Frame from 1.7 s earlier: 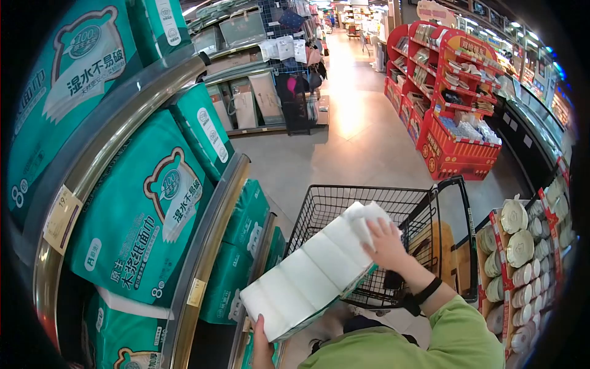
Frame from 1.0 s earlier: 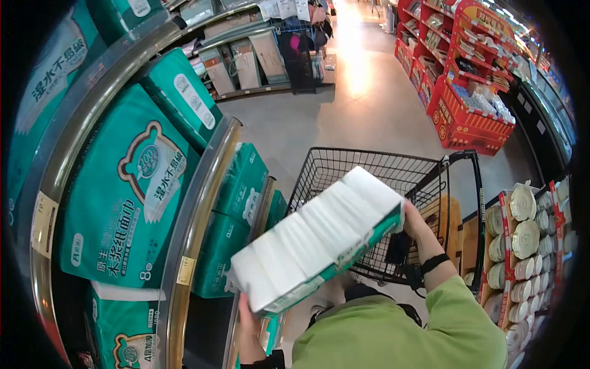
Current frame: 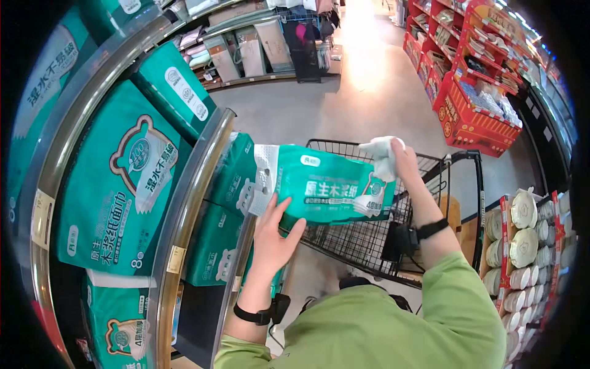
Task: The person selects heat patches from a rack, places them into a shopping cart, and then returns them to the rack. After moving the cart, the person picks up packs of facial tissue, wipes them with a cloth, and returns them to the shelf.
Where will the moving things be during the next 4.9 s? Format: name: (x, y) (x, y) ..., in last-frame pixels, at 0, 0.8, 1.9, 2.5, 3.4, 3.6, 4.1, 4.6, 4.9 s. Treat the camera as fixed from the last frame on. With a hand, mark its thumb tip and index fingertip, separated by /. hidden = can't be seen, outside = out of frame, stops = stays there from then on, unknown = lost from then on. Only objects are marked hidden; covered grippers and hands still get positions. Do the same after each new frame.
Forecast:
long teal toilet paper pack with white back: (330, 186) (314, 182) stops
teal six-pack of facial tissue with white bear: hidden (210, 260) (194, 308) (194, 309) (254, 306) (288, 290) (319, 247) (333, 242) (321, 243)
white cloth: (382, 155) (297, 221) (248, 271) (185, 340) (288, 269) (352, 251) (375, 215) (263, 268) (314, 245)
left hand: (302, 224)/(288, 201) (215, 297)/(210, 293) (181, 328)/(179, 325) (201, 337)/(184, 335) (239, 338)/(221, 322) (259, 323)/(232, 293) (285, 264)/(266, 238) (296, 291)/(288, 256) (296, 286)/(266, 244)
right hand: (391, 139)/(387, 151) (294, 222)/(304, 223) (254, 274)/(259, 274) (193, 347)/(177, 339) (283, 288)/(285, 273) (342, 270)/(345, 253) (353, 229)/(368, 211) (265, 307)/(246, 285) (320, 286)/(312, 257)

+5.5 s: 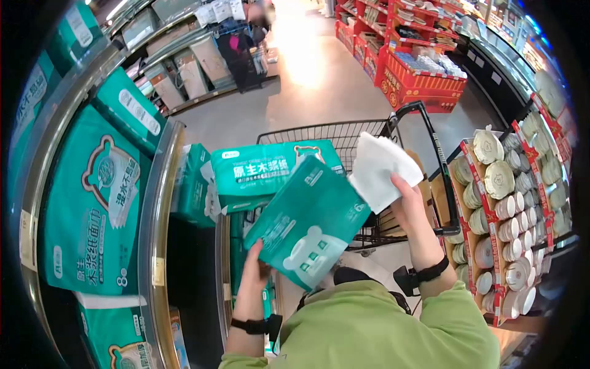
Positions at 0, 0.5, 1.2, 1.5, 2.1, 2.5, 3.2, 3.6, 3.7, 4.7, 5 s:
teal six-pack of facial tissue with white bear: (307, 222) (321, 216) (311, 231) (317, 218) (313, 235) (318, 232) (305, 207) (297, 213) (299, 204) (310, 240) (300, 233)
white cloth: (383, 171) (286, 237) (327, 184) (302, 240) (339, 176) (336, 168) (365, 153) (317, 179) (288, 201) (356, 193) (353, 191)
left hand: (259, 240)/(267, 239) (265, 238)/(283, 236) (294, 253)/(298, 250) (273, 243)/(288, 240) (280, 241)/(302, 239) (272, 247)/(295, 244) (284, 260)/(249, 224) (288, 257)/(257, 226) (288, 257)/(257, 229) (276, 270)/(260, 251) (245, 267)/(243, 244)
right hand: (395, 175)/(386, 163) (301, 269)/(277, 253) (326, 213)/(319, 191) (320, 276)/(297, 254) (349, 219)/(336, 192) (358, 175)/(348, 181) (373, 160)/(357, 160) (322, 211)/(319, 181) (301, 238)/(287, 209) (355, 202)/(347, 201) (354, 206)/(348, 199)

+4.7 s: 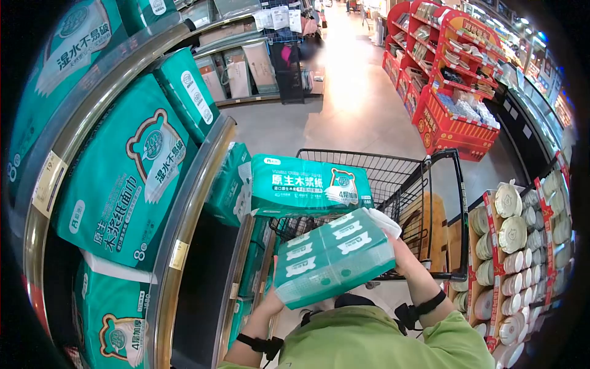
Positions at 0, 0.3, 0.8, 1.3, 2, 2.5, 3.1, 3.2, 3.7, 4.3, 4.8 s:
teal six-pack of facial tissue with white bear: (334, 258) (328, 250) (321, 249) (320, 252) (321, 251) (319, 245) (315, 234) (326, 226) (312, 240) (320, 263) (325, 263)
white cloth: (385, 223) (384, 220) (333, 237) (325, 225) (345, 208) (382, 217) (312, 226) (280, 255) (353, 201) (374, 228) (376, 227)
left hand: (294, 280)/(281, 259) (269, 271)/(269, 249) (278, 260)/(273, 248) (286, 266)/(274, 257) (290, 269)/(278, 256) (289, 264)/(279, 250) (301, 273)/(266, 249) (298, 275)/(284, 252) (279, 275)/(267, 252) (273, 267)/(294, 269) (280, 283)/(288, 276)
right hand: (383, 231)/(376, 229) (383, 234)/(377, 228) (336, 263)/(334, 238) (326, 256)/(321, 230) (349, 234)/(352, 209) (381, 223)/(371, 221) (319, 261)/(311, 235) (300, 293)/(282, 268) (354, 223)/(353, 201) (391, 230)/(383, 223) (375, 235)/(364, 237)

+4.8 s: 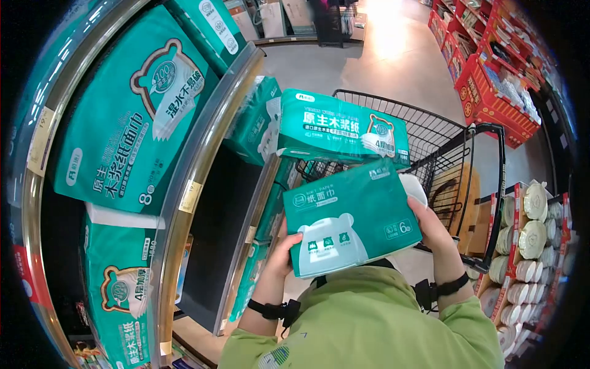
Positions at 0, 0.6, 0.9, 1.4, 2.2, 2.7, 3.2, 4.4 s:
teal six-pack of facial tissue with white bear: (351, 220) (326, 219) (304, 228) (274, 239) (234, 209) (238, 197) (241, 186) (235, 200)
white cloth: (414, 189) (386, 176) (372, 184) (375, 192) (381, 203) stops
left hand: (298, 235)/(308, 227) (281, 237)/(285, 228) (274, 257)/(257, 244) (269, 291)/(227, 269) (214, 254)/(200, 238) (219, 235)/(210, 229) (228, 228)/(212, 222) (309, 147)/(287, 134)
right hand: (411, 198)/(398, 197) (383, 189)/(375, 180) (372, 197)/(380, 188) (331, 219)/(315, 198) (264, 213)/(259, 186) (244, 184)/(243, 159) (281, 188)/(274, 181) (415, 147)/(419, 144)

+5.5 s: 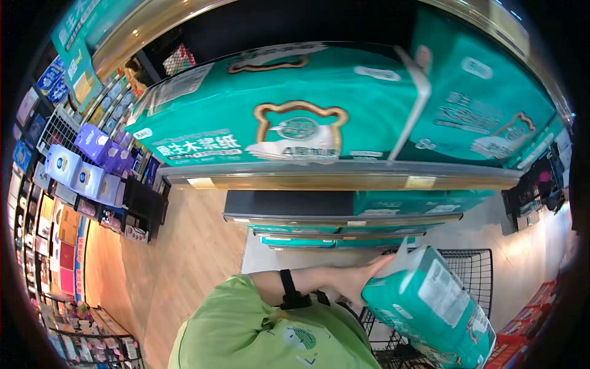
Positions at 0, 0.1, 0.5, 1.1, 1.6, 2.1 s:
long teal toilet paper pack with white back: (431, 309) (412, 306) (311, 261) (264, 202) (276, 202) (279, 202)
left hand: (365, 307)/(396, 254) (337, 304)/(366, 250) (235, 269)/(250, 243) (212, 214)/(209, 200) (215, 204)/(218, 194) (218, 206)/(219, 196)
right hand: (466, 338)/(460, 331) (461, 334)/(456, 326) (406, 308)/(410, 300) (328, 200)/(346, 191) (350, 203)/(354, 195) (343, 218)/(353, 209)

